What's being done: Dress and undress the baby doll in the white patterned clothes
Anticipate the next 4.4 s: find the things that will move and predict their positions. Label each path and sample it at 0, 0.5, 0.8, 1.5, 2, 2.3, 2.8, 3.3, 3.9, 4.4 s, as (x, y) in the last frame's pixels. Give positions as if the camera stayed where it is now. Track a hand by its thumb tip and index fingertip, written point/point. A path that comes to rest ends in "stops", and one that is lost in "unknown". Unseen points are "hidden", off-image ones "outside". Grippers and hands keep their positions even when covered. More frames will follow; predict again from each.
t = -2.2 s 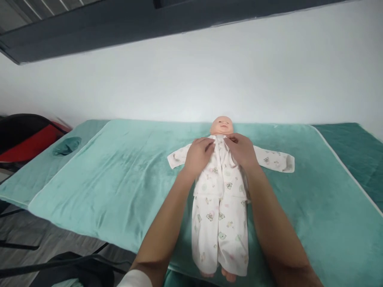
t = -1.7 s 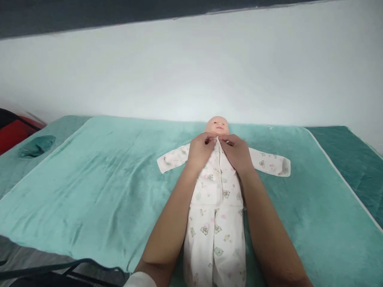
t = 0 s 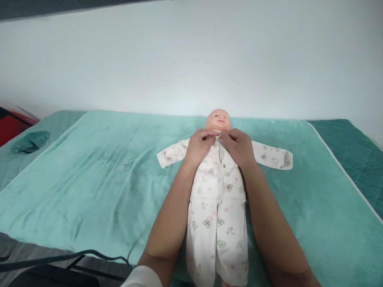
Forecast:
left hand: (214, 138)/(219, 136) (212, 141)/(219, 137) (214, 148)/(217, 148) (219, 152)/(217, 152) (220, 150)/(221, 153) (219, 152)/(219, 154) (218, 154)/(218, 154) (217, 155)/(215, 153) (218, 164)/(217, 163) (224, 173)/(219, 174)
right hand: (223, 133)/(222, 141) (224, 144)/(221, 139) (219, 157)/(223, 154) (225, 153)/(223, 150) (219, 157)/(221, 152) (219, 159)/(221, 152) (217, 162)/(220, 151) (220, 162)/(220, 152) (223, 174)/(233, 178) (224, 169)/(227, 175)

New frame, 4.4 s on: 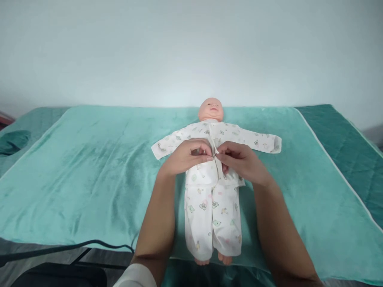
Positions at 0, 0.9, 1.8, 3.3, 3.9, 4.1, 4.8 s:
left hand: (216, 158)/(212, 160) (215, 156)/(211, 155) (213, 158)/(208, 154) (161, 157)/(157, 148) (147, 156)/(150, 146) (148, 156)/(147, 143) (149, 156)/(152, 145)
right hand: (216, 153)/(219, 159) (218, 146)/(217, 156) (216, 149)/(215, 157) (274, 153)/(276, 147) (284, 154)/(283, 147) (285, 155)/(284, 147) (282, 148)/(282, 137)

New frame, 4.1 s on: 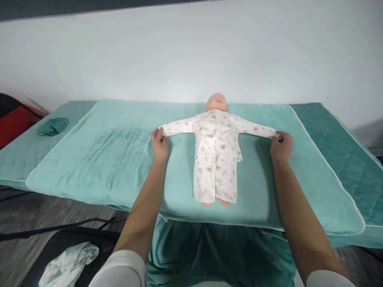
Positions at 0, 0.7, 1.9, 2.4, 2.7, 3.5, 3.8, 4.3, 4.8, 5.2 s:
white patterned baby shirt: (217, 133) (216, 132) (218, 132) (218, 133) (218, 135) (218, 135) (218, 135) (218, 135) (219, 127) (219, 124)
left hand: (164, 137)/(163, 128) (165, 138)/(167, 130) (165, 139)/(165, 130) (164, 141)/(166, 132) (165, 148)/(166, 139) (194, 208)/(197, 207) (190, 191)/(192, 187) (202, 137)/(204, 140) (205, 133)/(204, 129) (204, 128)/(204, 126)
right hand: (275, 139)/(275, 134) (273, 134)/(274, 126) (237, 164)/(236, 166) (238, 162)/(236, 160) (230, 184)/(228, 177) (227, 212)/(220, 205) (236, 205)/(231, 205) (240, 146)/(244, 146) (236, 133)/(234, 128) (236, 134)/(236, 129)

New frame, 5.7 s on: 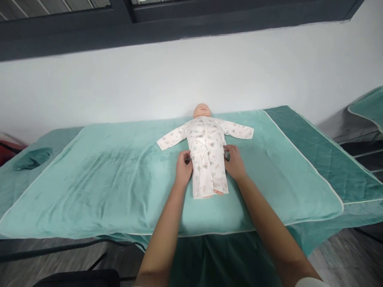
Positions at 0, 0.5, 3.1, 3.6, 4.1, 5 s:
white patterned baby shirt: (206, 136) (206, 137) (204, 136) (204, 136) (204, 136) (200, 129)
crumpled white garment with teal print: hidden hidden (89, 209) (213, 163) (234, 155) (255, 147)
left hand: (193, 160)/(191, 154) (185, 163)/(185, 162) (104, 221)/(81, 229) (218, 171)/(205, 150) (198, 127)/(199, 121) (200, 123)/(202, 118)
right hand: (223, 157)/(223, 149) (228, 158)/(225, 157) (231, 188)/(232, 175) (212, 172)/(217, 144) unknown

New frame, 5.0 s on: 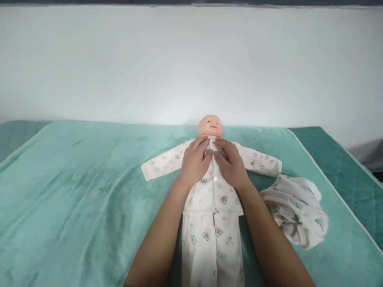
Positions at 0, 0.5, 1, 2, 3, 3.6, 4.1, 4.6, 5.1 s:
white patterned baby shirt: (213, 174) (214, 174) (213, 175) (215, 181) stops
left hand: (211, 150)/(214, 139) (210, 150)/(216, 140) (210, 150)/(218, 144) (212, 162)/(216, 154) (212, 161)/(217, 154) (212, 162)/(218, 154) (215, 169)/(215, 165) (218, 179)/(213, 181) (216, 178)/(212, 181)
right hand: (217, 153)/(213, 144) (217, 152)/(215, 145) (218, 152)/(216, 140) (223, 169)/(218, 160) (223, 171)/(217, 163) (223, 171)/(216, 160) (222, 172)/(224, 170) (218, 179)/(220, 177) (217, 182)/(220, 182)

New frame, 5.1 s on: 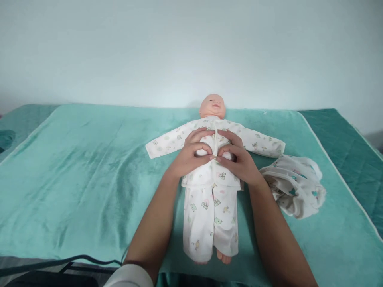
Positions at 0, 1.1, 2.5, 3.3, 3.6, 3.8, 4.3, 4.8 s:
white patterned baby shirt: (214, 154) (214, 154) (209, 152) (212, 148) (213, 147) (214, 147) (209, 146) (207, 150)
left hand: (215, 155)/(211, 158) (217, 154)/(219, 148) (185, 134)/(184, 133) (187, 136)/(194, 126) (181, 136)/(187, 124) (174, 135)/(180, 125) (178, 129)/(179, 127) (169, 132)/(174, 132)
right hand: (216, 158)/(219, 159) (215, 156)/(220, 151) (211, 134)/(220, 137) (234, 132)/(229, 125) (247, 130)/(241, 124) (251, 130)/(246, 125) (192, 129)/(192, 126) (193, 139)/(188, 133)

